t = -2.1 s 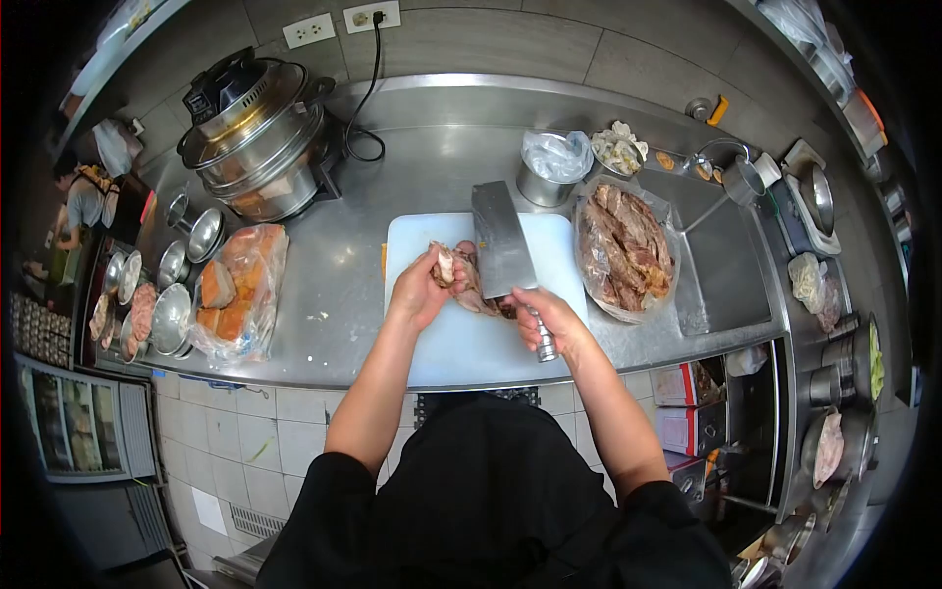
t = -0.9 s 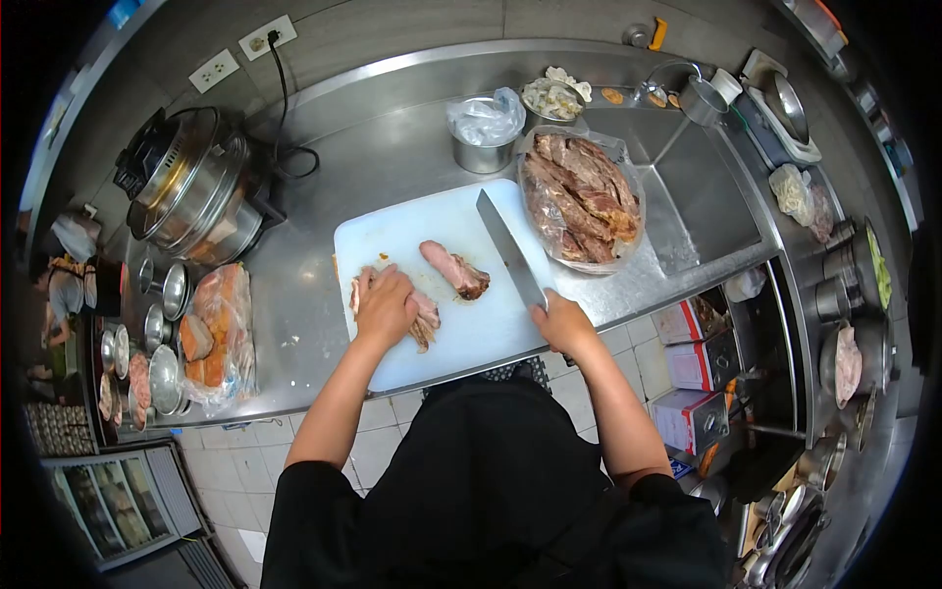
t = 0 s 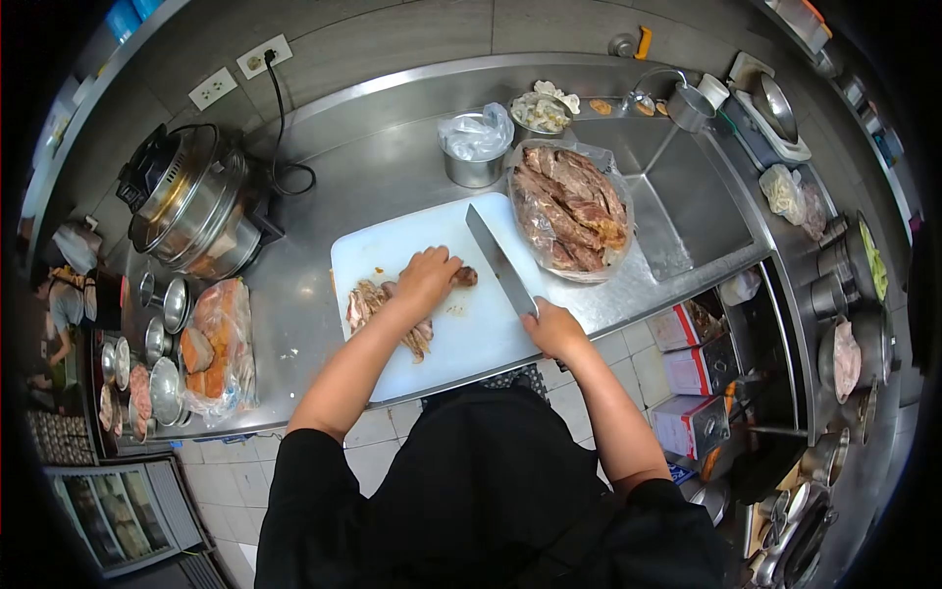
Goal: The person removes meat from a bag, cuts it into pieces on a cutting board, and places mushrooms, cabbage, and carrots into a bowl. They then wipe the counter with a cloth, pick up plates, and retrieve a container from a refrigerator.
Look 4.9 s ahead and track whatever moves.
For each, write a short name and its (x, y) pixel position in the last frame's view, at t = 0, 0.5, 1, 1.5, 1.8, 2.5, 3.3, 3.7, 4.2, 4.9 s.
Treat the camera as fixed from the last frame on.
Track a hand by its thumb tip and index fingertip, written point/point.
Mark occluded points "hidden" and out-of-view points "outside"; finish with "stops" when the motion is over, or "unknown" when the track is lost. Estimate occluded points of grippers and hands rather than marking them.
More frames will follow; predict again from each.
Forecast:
steel cleaver: (502, 262) (497, 267) (450, 268) (436, 259) (442, 266) (432, 261) (421, 258) (414, 258) (415, 268) (402, 253)
meat chunk with dark end: (449, 272) (447, 284) (450, 287) (451, 289) (450, 289) (447, 285) (443, 288) (434, 282) (435, 284) (427, 281)
left hand: (447, 281)/(458, 266) (450, 292)/(449, 282) (450, 290)/(451, 280) (451, 289)/(448, 282) (449, 291)/(444, 283) (435, 287)/(434, 281) (436, 289)/(435, 288) (416, 281)/(417, 279) (416, 283)/(415, 280) (403, 279)/(403, 279)
right hand: (527, 316)/(535, 313) (532, 321)/(542, 308) (504, 309)/(507, 296) (486, 297)/(493, 285) (491, 307)/(498, 295) (475, 302)/(484, 289) (459, 305)/(467, 288) (455, 303)/(461, 286) (460, 307)/(468, 292) (447, 285)/(455, 274)

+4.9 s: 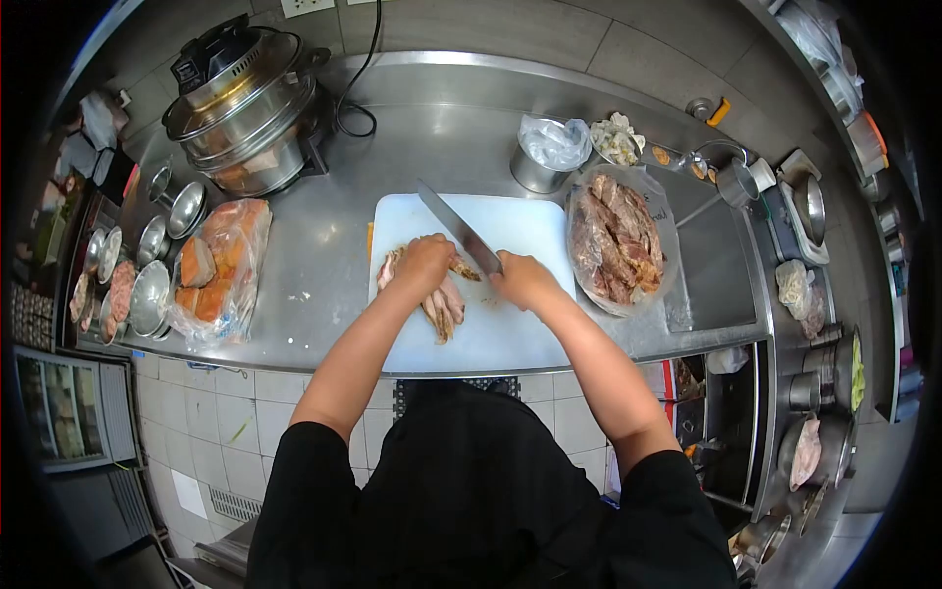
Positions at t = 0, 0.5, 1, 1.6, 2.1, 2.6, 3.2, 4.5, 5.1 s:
steel cleaver: (461, 231) (455, 237) (447, 238) (497, 232) (500, 254) (516, 257) (482, 246) (474, 237) (472, 229)
pink meat slab: (450, 300) (450, 300) (450, 300) (450, 300) (458, 296) (494, 274) (489, 273) (477, 272) (475, 272)
left hand: (448, 257)/(447, 257) (446, 259)/(444, 259) (446, 259)/(444, 261) (450, 245)/(454, 244) (433, 291)/(451, 279) (473, 268)/(478, 259) (478, 277)/(478, 268) (466, 273)/(470, 269) (468, 274)/(471, 268)
right hand: (497, 277)/(504, 268) (489, 280)/(494, 274) (475, 294)/(482, 282) (518, 289)/(521, 280) (520, 305)/(527, 296) (535, 313)/(541, 310) (512, 299)/(519, 293) (494, 284)/(504, 277) (494, 273)/(501, 271)

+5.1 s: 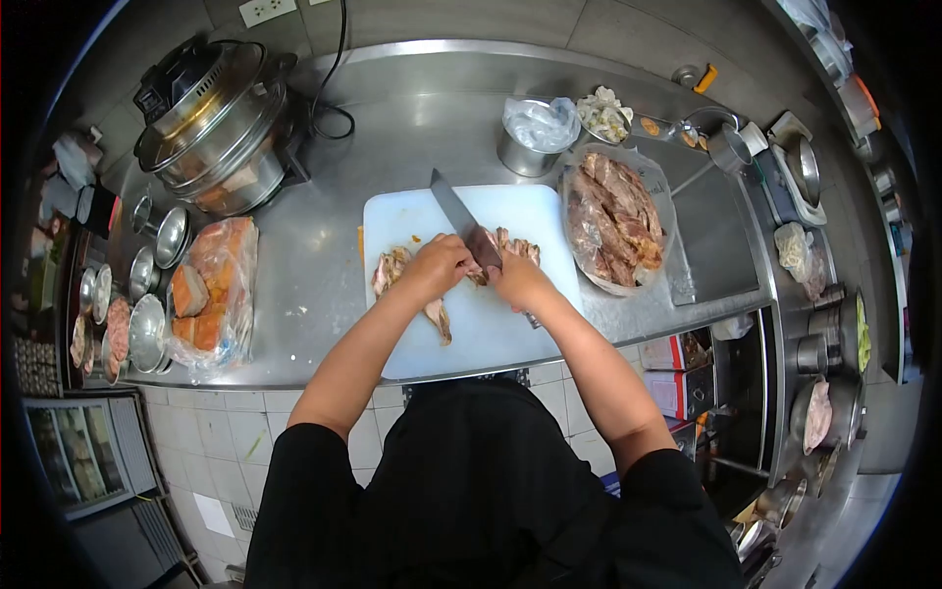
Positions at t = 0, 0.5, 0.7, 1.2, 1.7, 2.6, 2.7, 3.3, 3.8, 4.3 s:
steel cleaver: (465, 224) (464, 224) (473, 237) (471, 239) (467, 232) (438, 227) (438, 220) (467, 258) (491, 260) (490, 261)
pink meat slab: (473, 269) (467, 266) (464, 263) (461, 265) (450, 251) (444, 256) (448, 256) hidden hidden hidden
long tapered meat piece: (437, 317) (437, 317) (437, 317) (437, 317) (437, 317) (437, 317) (437, 317) (437, 308) (472, 288) (478, 288)
left hand: (465, 270)/(468, 264) (460, 269)/(463, 263) (455, 262)/(458, 255) (453, 262)/(456, 256) (435, 250)/(438, 243) (440, 251)/(439, 251) (439, 254)/(438, 251) (410, 309)/(431, 284) (455, 270)/(455, 266) (459, 293)/(466, 278)
right hand: (492, 268)/(499, 264) (491, 269)/(499, 263) (509, 278)/(517, 277) (501, 279)/(510, 279) (500, 272)/(509, 275) (470, 268)/(484, 270) (468, 258)/(482, 261) (500, 299)/(508, 297) (536, 317)/(534, 299) (524, 320)/(528, 300)

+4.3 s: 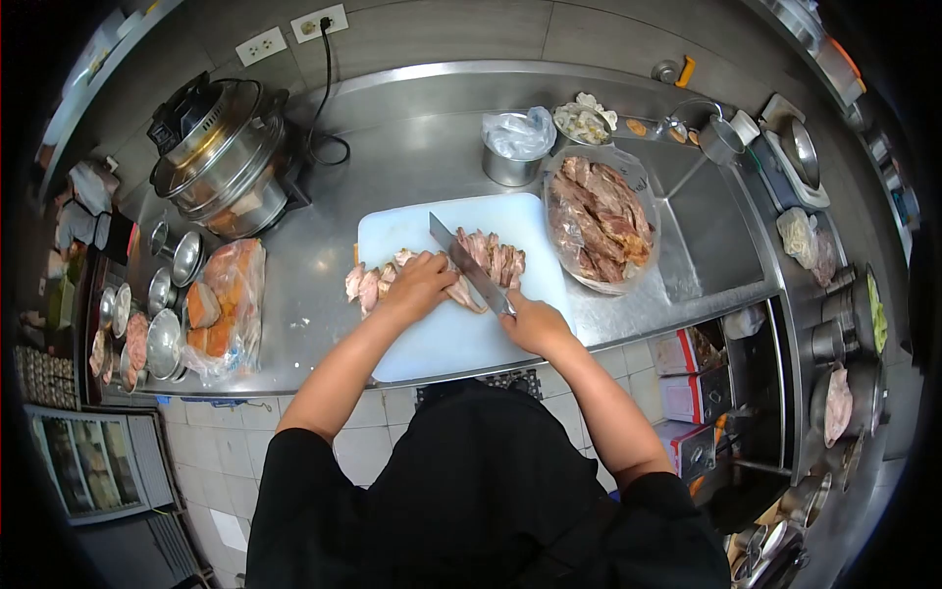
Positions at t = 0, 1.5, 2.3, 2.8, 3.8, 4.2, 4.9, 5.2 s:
steel cleaver: (469, 265) (470, 269) (451, 256) (440, 253) (440, 271) (422, 245) (428, 256) (431, 239)
long tapered meat piece: (458, 290) (450, 285) (449, 285) (443, 283) (436, 285) (432, 282) (431, 283) (439, 287)
left hand: (445, 298)/(451, 283) (435, 294)/(443, 277) (436, 287)/(442, 279) (439, 286)/(440, 281) (428, 277)/(429, 275) (427, 276)/(426, 276) (421, 274)/(421, 262) (423, 276)/(427, 270)
right hand: (505, 319)/(511, 300) (500, 330)/(514, 323) (481, 308)/(494, 292) (473, 302)/(483, 287) (476, 316)/(486, 306) (457, 290)/(467, 279) (459, 304)/(470, 298) (458, 284)/(463, 271)

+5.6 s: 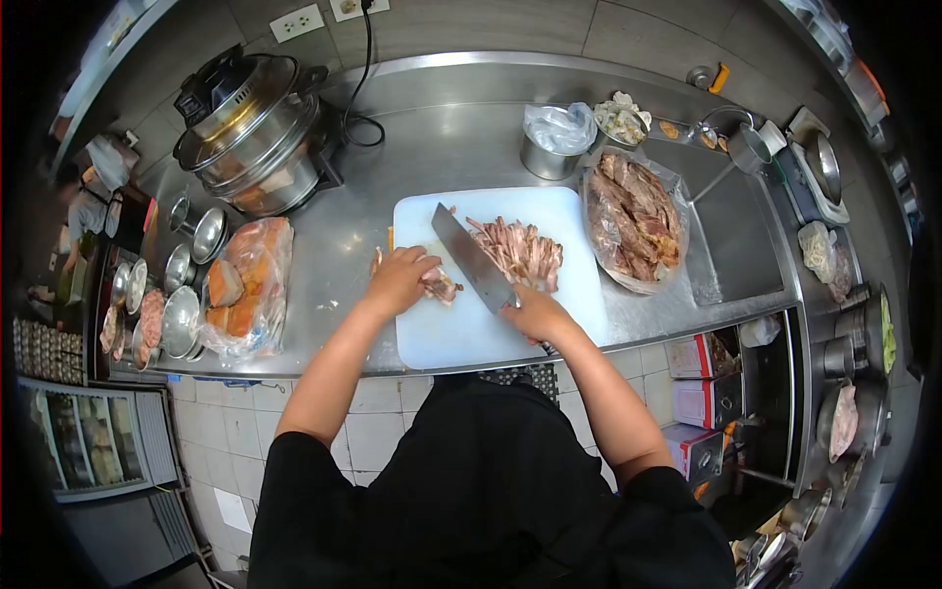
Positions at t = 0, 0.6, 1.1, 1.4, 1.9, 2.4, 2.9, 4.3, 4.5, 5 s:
steel cleaver: (474, 259) (501, 249) (495, 249) (497, 249) (500, 249) (500, 248) (486, 267) (466, 253) (471, 248) (454, 235)
bunch of pale meat pieces: (434, 281) (478, 284) (473, 282) (471, 283) (473, 280) (468, 284) stops
left hand: (422, 282)/(431, 266) (478, 286)/(477, 273) (468, 297)/(470, 286) (466, 288)/(467, 263) (470, 297)/(480, 289) (463, 278)/(463, 265) stops
right hand: (505, 310)/(508, 297) (526, 302)/(535, 296) (527, 303)/(535, 295) (528, 303)/(534, 298) (530, 303)/(537, 297) (530, 301)/(536, 293) (538, 318)/(541, 299) (509, 303)/(515, 291) (514, 295)/(521, 285) (491, 274)/(502, 268)

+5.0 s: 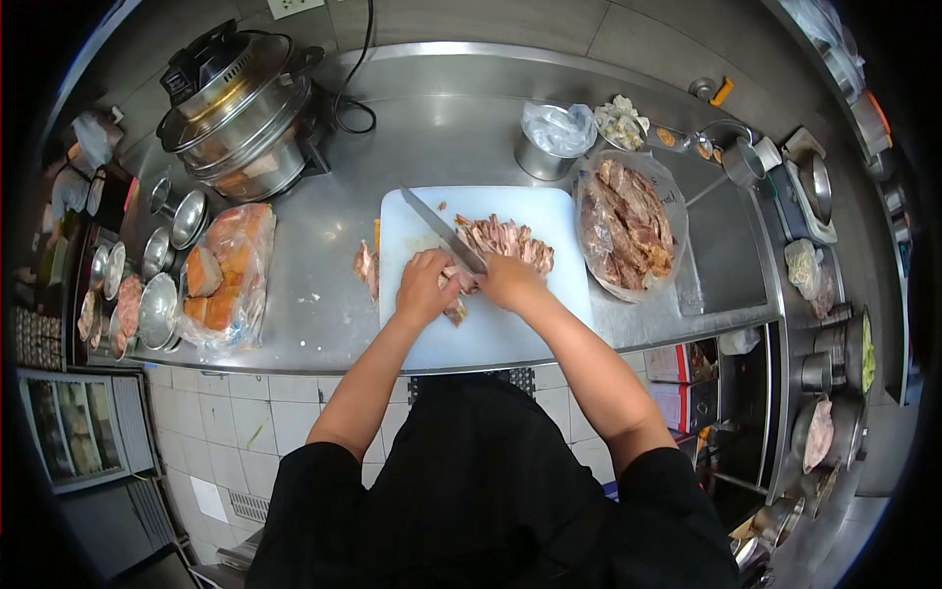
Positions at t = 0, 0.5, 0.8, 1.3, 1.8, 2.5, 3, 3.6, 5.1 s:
steel cleaver: (445, 233) (436, 238) (457, 264) (472, 277) (460, 268) (455, 283) (452, 283) (432, 265) (471, 263)
left hand: (453, 278)/(449, 264) (451, 277)/(448, 270) (449, 279)/(445, 273) (448, 279)/(445, 274) (447, 281)/(444, 275) (441, 300)/(439, 289) (441, 298)/(439, 289) (440, 299)/(437, 292) (377, 275)/(364, 258)
right hand: (480, 276)/(492, 269) (477, 289)/(487, 278) (496, 308)/(505, 299) (517, 328)/(528, 320) (495, 315)/(505, 315) (498, 331)/(506, 323) (495, 329)/(502, 318) (472, 304)/(482, 298) (498, 309)/(512, 314)

